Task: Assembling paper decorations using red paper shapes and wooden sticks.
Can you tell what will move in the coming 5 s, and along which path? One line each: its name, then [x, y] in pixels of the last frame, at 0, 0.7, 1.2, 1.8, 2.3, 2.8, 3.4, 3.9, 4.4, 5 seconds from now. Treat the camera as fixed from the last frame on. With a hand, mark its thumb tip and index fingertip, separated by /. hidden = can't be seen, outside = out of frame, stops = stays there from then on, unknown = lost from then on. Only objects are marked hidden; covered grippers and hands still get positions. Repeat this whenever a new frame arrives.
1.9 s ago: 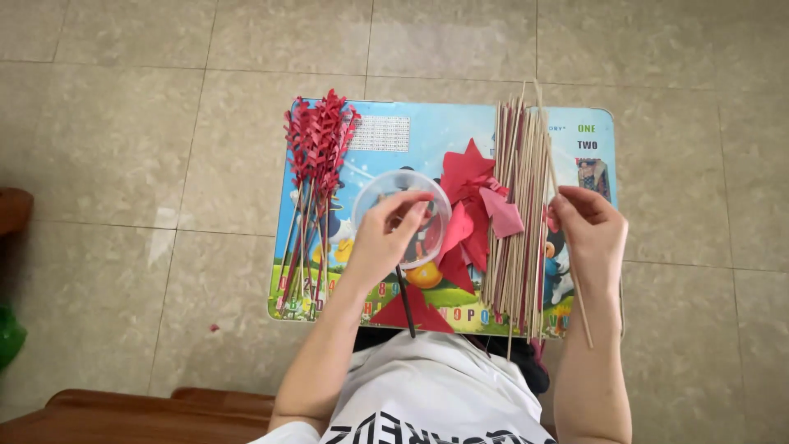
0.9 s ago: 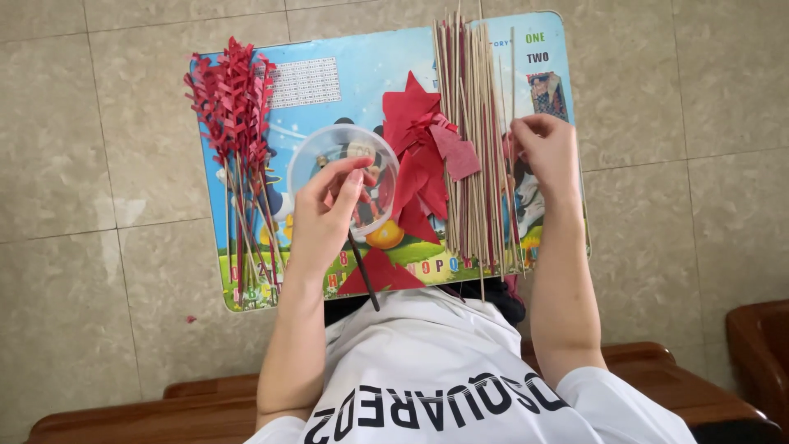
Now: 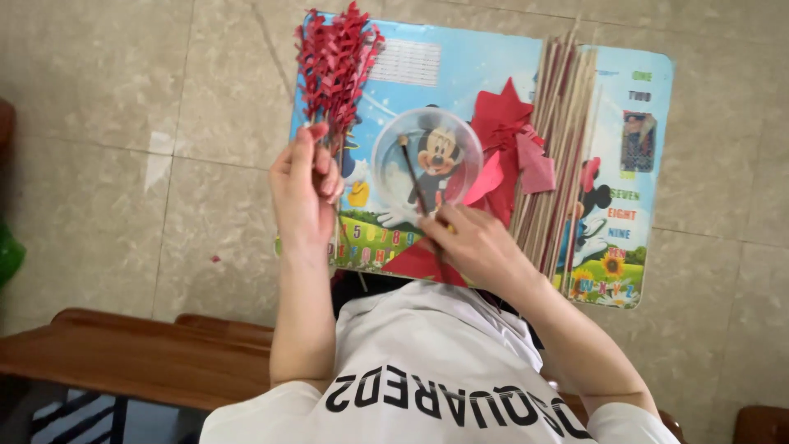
dark-handled glue brush: [425, 210] [530, 212] [525, 189] [545, 165] [518, 184] [539, 169] [523, 79] stops
thin wooden stick: [302, 123] [410, 153] [412, 162] [406, 173] [400, 177] [391, 171] [515, 195] [581, 223] [580, 215] [597, 195]
red paper triangle: [498, 113] [498, 113] [498, 113] [498, 113] [498, 113] [498, 113] [498, 113] [498, 113] [509, 94] [487, 150]
clear plastic glue tub: [427, 163] [427, 163] [427, 163] [427, 163] [427, 163] [427, 163] [427, 163] [420, 142] [428, 119] [418, 123]
left hand: [300, 135]/[323, 133] [403, 161]/[413, 159] [406, 169]/[415, 166] [399, 184]/[408, 179] [402, 187]/[401, 178] [394, 183]/[395, 176] [509, 202]/[509, 189] [487, 142]/[475, 136] [488, 140]/[477, 142] [462, 129]/[465, 132]
right hand: [432, 242]/[422, 223] [587, 232]/[572, 222] [568, 224]/[567, 207] [592, 205]/[587, 191] [577, 207]/[562, 198] [591, 182]/[574, 172] [511, 226]/[504, 204] [567, 232]/[553, 225] [563, 231]/[547, 223] [576, 206]/[564, 196]

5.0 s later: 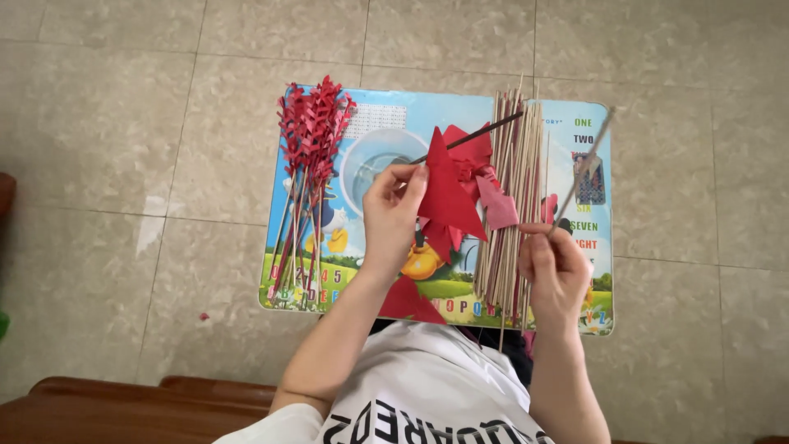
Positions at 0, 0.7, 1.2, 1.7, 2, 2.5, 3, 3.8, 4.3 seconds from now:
thin wooden stick: [555, 226] [532, 203] [517, 211] [479, 224] [480, 226] [478, 226] [480, 225] [481, 221] [484, 215]
red paper triangle: [449, 191] [481, 194] [422, 168] [418, 141] [422, 143] [425, 146] [426, 147] [419, 154] [426, 155]
left hand: [425, 174]/[429, 176] [446, 193]/[454, 182] [450, 176]/[451, 165] [442, 146]/[424, 168] [452, 148]/[449, 148] [459, 155]/[461, 150] [464, 152]/[459, 146] [455, 154]/[453, 145] [471, 159]/[468, 150]
right hand: [537, 236]/[525, 228] [505, 209]/[506, 204] [513, 217]/[505, 198] [483, 240]/[474, 242] [482, 239]/[473, 241] [481, 237]/[473, 239] [483, 238]/[475, 239] [482, 217]/[481, 187] [482, 211]/[483, 184]

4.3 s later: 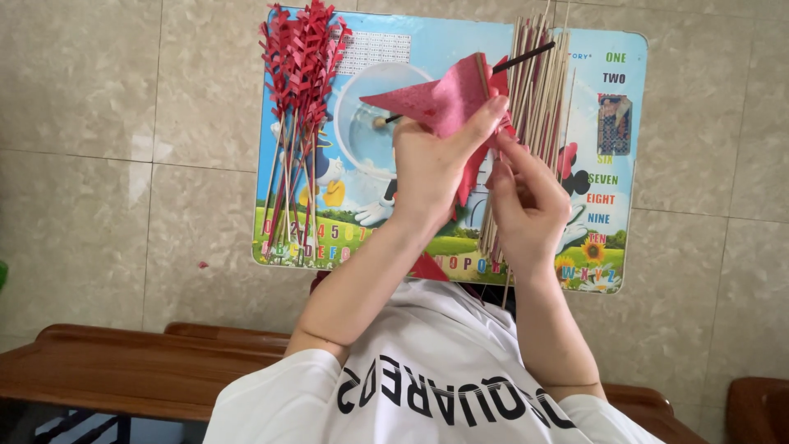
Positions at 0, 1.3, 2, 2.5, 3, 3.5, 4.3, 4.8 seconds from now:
thin wooden stick: [505, 173] [512, 160] [590, 153] [619, 158] [602, 151] [605, 150] [618, 147] [612, 154]
red paper triangle: [446, 101] [457, 125] [503, 149] [487, 155] [510, 144] [511, 141] [512, 133] [516, 133]
left hand: [497, 108]/[492, 97] [490, 125]/[490, 109] [512, 159]/[507, 134] [482, 142]/[489, 123] [509, 155]/[507, 122] [495, 142]/[496, 122] [494, 146]/[486, 119] [491, 135]/[497, 115]
right hand: [502, 168]/[505, 138] [514, 153]/[513, 145] [534, 148]/[540, 139] [546, 142]/[550, 133] [532, 147]/[543, 139] [548, 143]/[561, 139] [568, 136]/[575, 132] [571, 134]/[576, 126]

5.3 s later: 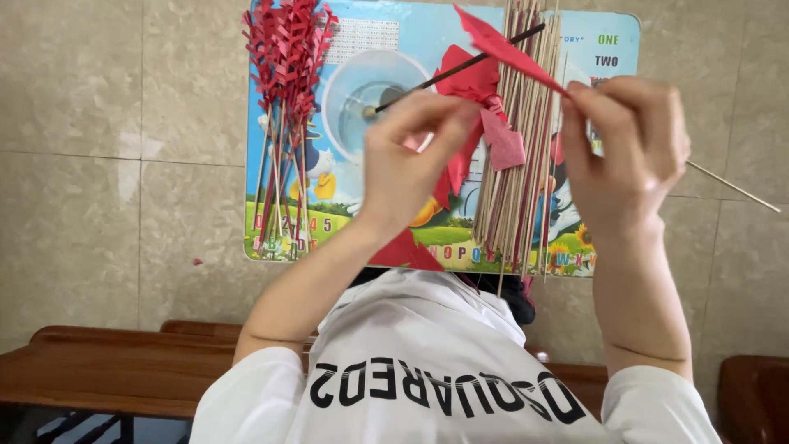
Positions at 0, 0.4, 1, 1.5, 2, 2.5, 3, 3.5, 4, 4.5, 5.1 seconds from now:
thin wooden stick: [623, 126] [588, 152] [521, 176] [505, 174] [498, 175] [498, 175] [490, 173] [481, 170] [474, 165] stops
red paper triangle: [503, 49] [461, 65] [445, 60] [446, 56] [455, 62] [448, 59] [440, 58] [421, 61] [441, 59] [448, 74] [456, 73]
left hand: [456, 112]/[459, 109] [464, 101]/[471, 100] [453, 97]/[457, 99] [469, 111]/[467, 114] [449, 100]/[454, 92] [443, 96]/[447, 86] [435, 90]/[446, 82] [429, 92]/[426, 85] [436, 97]/[437, 88] [430, 92]/[427, 84] [451, 131]/[454, 124]
right hand: [571, 91]/[580, 93] [512, 122]/[519, 113] [507, 160]/[506, 152] [496, 160]/[493, 152] [491, 166]/[488, 157] [492, 164]/[488, 155] [483, 167]/[473, 159] [474, 164]/[476, 154] [466, 157]/[466, 138] [466, 145]/[471, 147] [468, 143]/[470, 146]

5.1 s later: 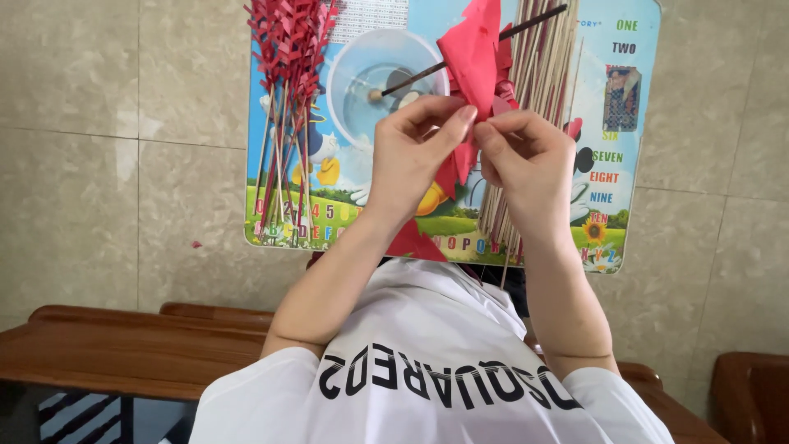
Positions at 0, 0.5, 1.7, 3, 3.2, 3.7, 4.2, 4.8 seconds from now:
dark-handled glue brush: [441, 65] [441, 65] [441, 65] [441, 65] [441, 65] [441, 65] [441, 65] [486, 63]
thin wooden stick: [488, 150] [300, 113] stops
red paper triangle: [473, 54] [259, 34] [329, 5] stops
pink wiping cloth: [513, 119] [513, 119] hidden [546, 145] [516, 145] [524, 137] [512, 135] [511, 144]
thin wooden stick: hidden hidden hidden hidden hidden [576, 128] [571, 135] [448, 171]
left hand: [465, 116]/[468, 109] [236, 22]/[235, 11] [416, 119]/[422, 97] [520, 137]/[518, 114] [489, 151]/[492, 138] [504, 159]/[510, 138] [528, 158]/[541, 146] [453, 179]/[461, 166]
right hand: [482, 130]/[484, 133] [519, 154]/[510, 134] [488, 104]/[493, 94] [570, 144]/[558, 128] [548, 149]/[541, 132] [583, 120]/[587, 119] [585, 125]/[599, 96] [532, 56]/[533, 32]

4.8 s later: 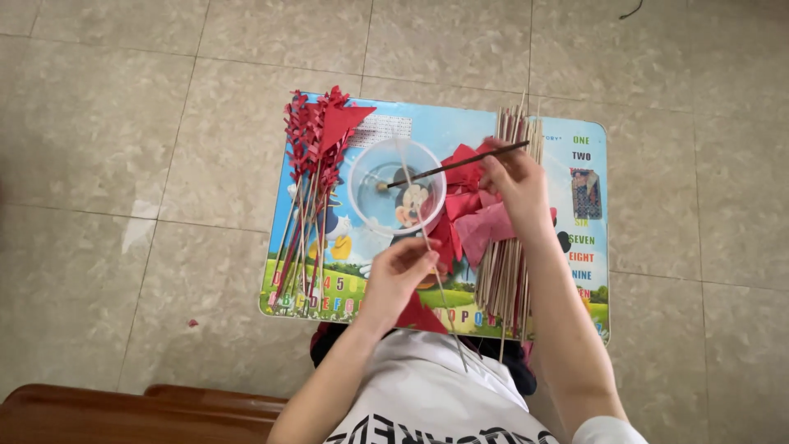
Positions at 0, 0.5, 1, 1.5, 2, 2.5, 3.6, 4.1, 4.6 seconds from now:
dark-handled glue brush: [452, 165] [512, 224] [490, 220] [499, 190] [493, 219] [497, 179] [402, 137] stops
thin wooden stick: [429, 250] [372, 216] [378, 220] [387, 231] [371, 227] [372, 233] [535, 261] [557, 265] [556, 240]
left hand: [434, 257]/[440, 246] [371, 224]/[371, 215] [377, 227]/[377, 220] [388, 238]/[389, 230] [373, 235]/[369, 226] [375, 241]/[372, 233] [477, 237]/[466, 204] [476, 241]/[469, 225] [499, 261]/[496, 237]
right hand: [488, 161]/[487, 144] [537, 217]/[522, 217] [523, 236]/[517, 223] [531, 209]/[526, 201] [528, 236]/[524, 231] [530, 199]/[524, 188] [579, 239]/[562, 240] [590, 245]/[570, 245] [534, 244]/[528, 226]

